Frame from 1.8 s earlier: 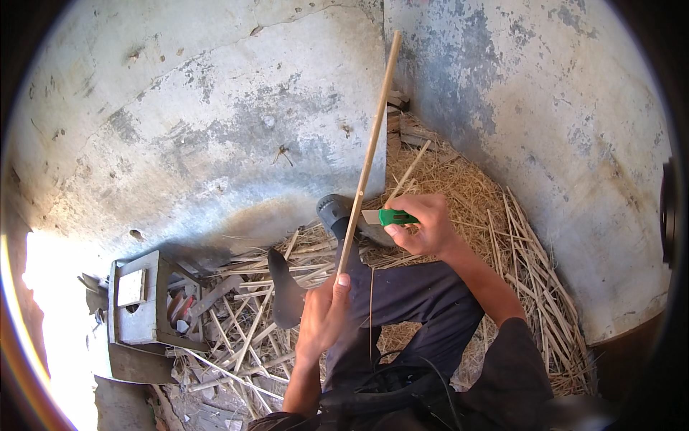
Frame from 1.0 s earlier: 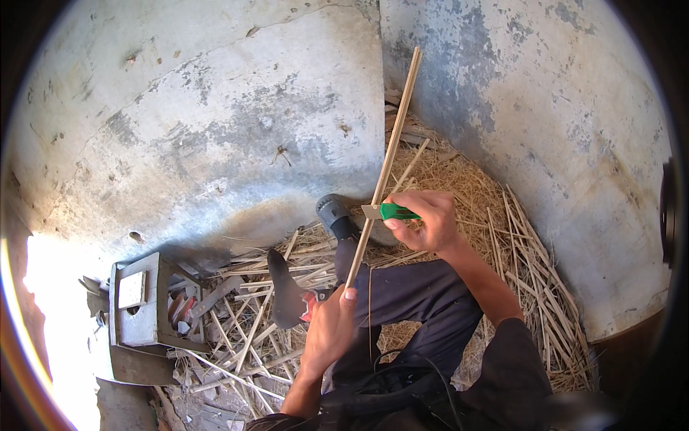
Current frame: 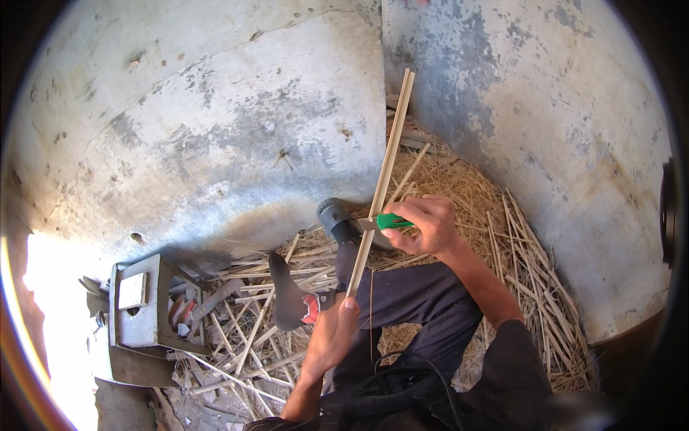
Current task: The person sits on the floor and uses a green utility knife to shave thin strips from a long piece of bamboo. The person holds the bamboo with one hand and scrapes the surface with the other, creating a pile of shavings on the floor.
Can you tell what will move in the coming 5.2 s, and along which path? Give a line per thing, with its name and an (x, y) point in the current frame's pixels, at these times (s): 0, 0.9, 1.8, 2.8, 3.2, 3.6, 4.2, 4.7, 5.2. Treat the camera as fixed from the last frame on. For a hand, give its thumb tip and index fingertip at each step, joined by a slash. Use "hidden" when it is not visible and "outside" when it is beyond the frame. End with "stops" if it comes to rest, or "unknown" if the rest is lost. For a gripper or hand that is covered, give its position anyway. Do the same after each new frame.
long split bamboo strip: (377, 204) (370, 229) (362, 222) (376, 236) (376, 253) (381, 257) (356, 263) (377, 251) (396, 231)
green utility knife: (392, 222) (407, 196) (397, 218) (406, 201) (423, 175) (443, 154) (418, 168) (427, 172) (458, 156)
left hand: (344, 296)/(347, 327) (353, 301)/(362, 313) (350, 289)/(359, 303) (359, 306)/(360, 317) (356, 318)/(356, 329) (354, 328)/(354, 338) (341, 309)/(347, 332) (353, 306)/(357, 316) (340, 322)/(342, 319)
right hand: (380, 230)/(390, 213) (399, 199)/(396, 200) (389, 227)/(393, 211) (396, 206)/(406, 194) (414, 176)/(419, 172) (437, 151)/(437, 153) (407, 174)/(393, 168) (407, 179)/(392, 177) (447, 153)/(429, 148)

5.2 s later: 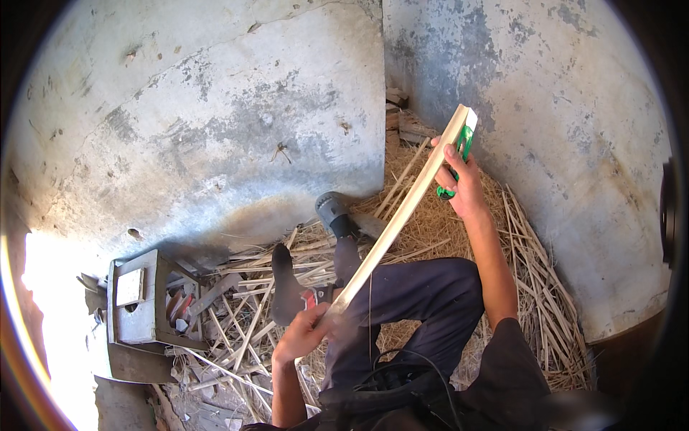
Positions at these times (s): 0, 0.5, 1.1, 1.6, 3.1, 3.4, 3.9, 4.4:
long split bamboo strip: (395, 226) (357, 187) (343, 172) (340, 169) (367, 193) (355, 179) (347, 171) (359, 184)
green utility knife: (460, 151) (396, 208) (367, 253) (364, 255) (403, 190) (377, 231) (363, 251) (386, 213)
left hand: (338, 319)/(340, 315) (334, 286)/(332, 294) (333, 271)/(340, 283) (351, 278)/(344, 279) (357, 293)/(347, 296) (342, 284)/(338, 290) (334, 272)/(340, 285) (339, 279)/(346, 300)
right hand: (449, 147)/(429, 142) (392, 213)/(387, 202) (360, 268)/(361, 242) (358, 267)/(361, 243) (392, 194)/(397, 181) (370, 242)/(378, 224) (356, 264)/(363, 241) (371, 226)/(379, 212)

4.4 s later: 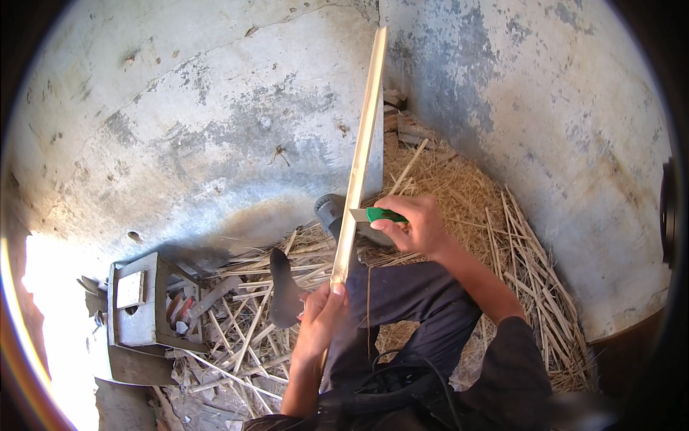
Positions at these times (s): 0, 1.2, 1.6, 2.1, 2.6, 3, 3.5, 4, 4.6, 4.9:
long split bamboo strip: (355, 186) (342, 173) (340, 173) (338, 175) (342, 183) (357, 197) (358, 187) (361, 187) (367, 187) (367, 188)
green utility knife: (382, 215) (364, 249) (364, 248) (365, 242) (376, 219) (396, 193) (396, 201) stops
left hand: (336, 281)/(344, 302) (330, 275)/(331, 280) (330, 274)/(330, 283) (328, 277)/(331, 284) (333, 281)/(337, 290) (341, 296)/(345, 299) (346, 287)/(351, 291) (349, 267)/(356, 275) (348, 272)/(349, 276) (349, 278)/(346, 278)
right hand: (367, 228)/(376, 214) (356, 261)/(362, 241) (356, 259)/(364, 239) (358, 252)/(366, 233) (364, 229)/(373, 211) (385, 200)/(394, 185) (382, 210)/(390, 192) (382, 210)/(389, 192) (378, 211)/(383, 191) (379, 214)/(386, 198)

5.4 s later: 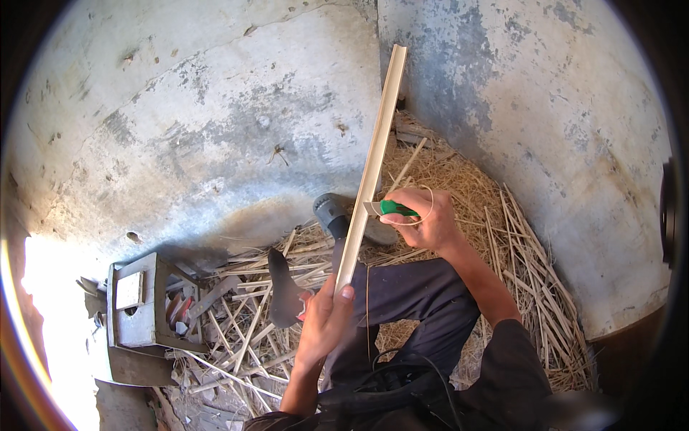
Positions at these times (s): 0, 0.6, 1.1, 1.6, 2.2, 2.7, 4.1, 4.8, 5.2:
long split bamboo strip: (366, 195) (362, 203) (361, 205) (358, 208) (361, 227) (351, 235) (360, 242) (354, 251) (355, 251)
green utility knife: (395, 208) (391, 215) (392, 213) (389, 213) (413, 182) (398, 190) (419, 167) (417, 163) (411, 167)
left hand: (349, 284)/(352, 291) (343, 294)/(346, 302) (343, 295)/(345, 302) (340, 297)/(345, 303) (339, 319)/(342, 323) (337, 307)/(343, 324) (340, 320)/(346, 334) (334, 326)/(336, 344) (334, 327)/(335, 345)
right hand: (379, 219)/(388, 202) (376, 226)/(386, 208) (377, 225)/(387, 208) (376, 224)/(386, 207) (397, 187)/(404, 178) (390, 196)/(387, 197) (407, 168)/(409, 164) (408, 162)/(406, 175) (396, 168)/(398, 169)

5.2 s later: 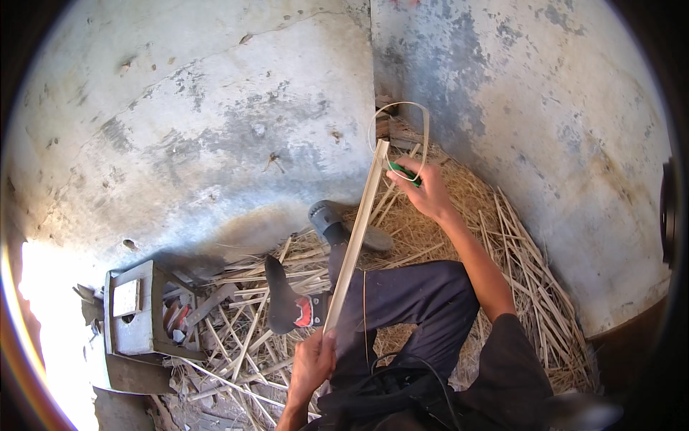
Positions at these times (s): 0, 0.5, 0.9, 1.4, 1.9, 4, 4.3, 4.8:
long split bamboo strip: (351, 255) (359, 263) (348, 285) (347, 243) (379, 233) (362, 177) stops
green utility knife: (405, 172) (413, 169) (470, 148) (413, 153) (445, 142) (369, 248) (386, 216) (372, 244)
left hand: (332, 331)/(333, 349) (338, 335)/(340, 353) (332, 343)/(331, 363) (328, 310)/(330, 326) (327, 321)/(332, 311) (327, 279)/(346, 283) stops
right hand: (390, 173)/(392, 174) (401, 172)/(401, 167) (462, 137)/(461, 143) (400, 141)/(386, 144) (432, 127)/(416, 133) (356, 262)/(362, 241) (366, 232)/(375, 216) (360, 258)/(369, 235)

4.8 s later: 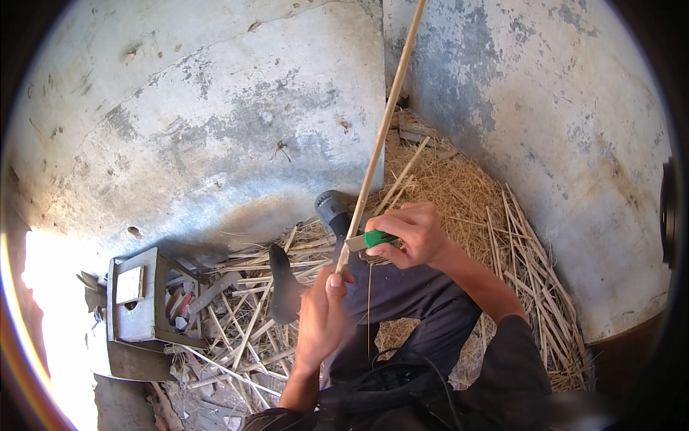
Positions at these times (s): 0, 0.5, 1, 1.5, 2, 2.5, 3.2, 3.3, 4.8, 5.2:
long split bamboo strip: (372, 167) (371, 168) (395, 186) (385, 173) stops
green utility knife: (378, 238) (374, 238) (434, 167) (381, 237) stops
left hand: (333, 274)/(347, 281) (335, 274)/(343, 281) (343, 288)/(352, 296) (341, 278)/(346, 285) (339, 278)/(343, 284) (339, 279)/(346, 286) (335, 282)/(344, 288) (335, 285)/(344, 289) (336, 282)/(348, 298) (334, 282)/(350, 296)
right hand: (365, 252)/(375, 229) (360, 250)/(370, 228) (417, 168)/(418, 167) (369, 252)/(379, 227) (360, 256)/(373, 232) (363, 251)/(375, 228) (361, 253)/(374, 229) (364, 245)/(377, 223) (366, 255)/(377, 233) (366, 254)/(378, 232)

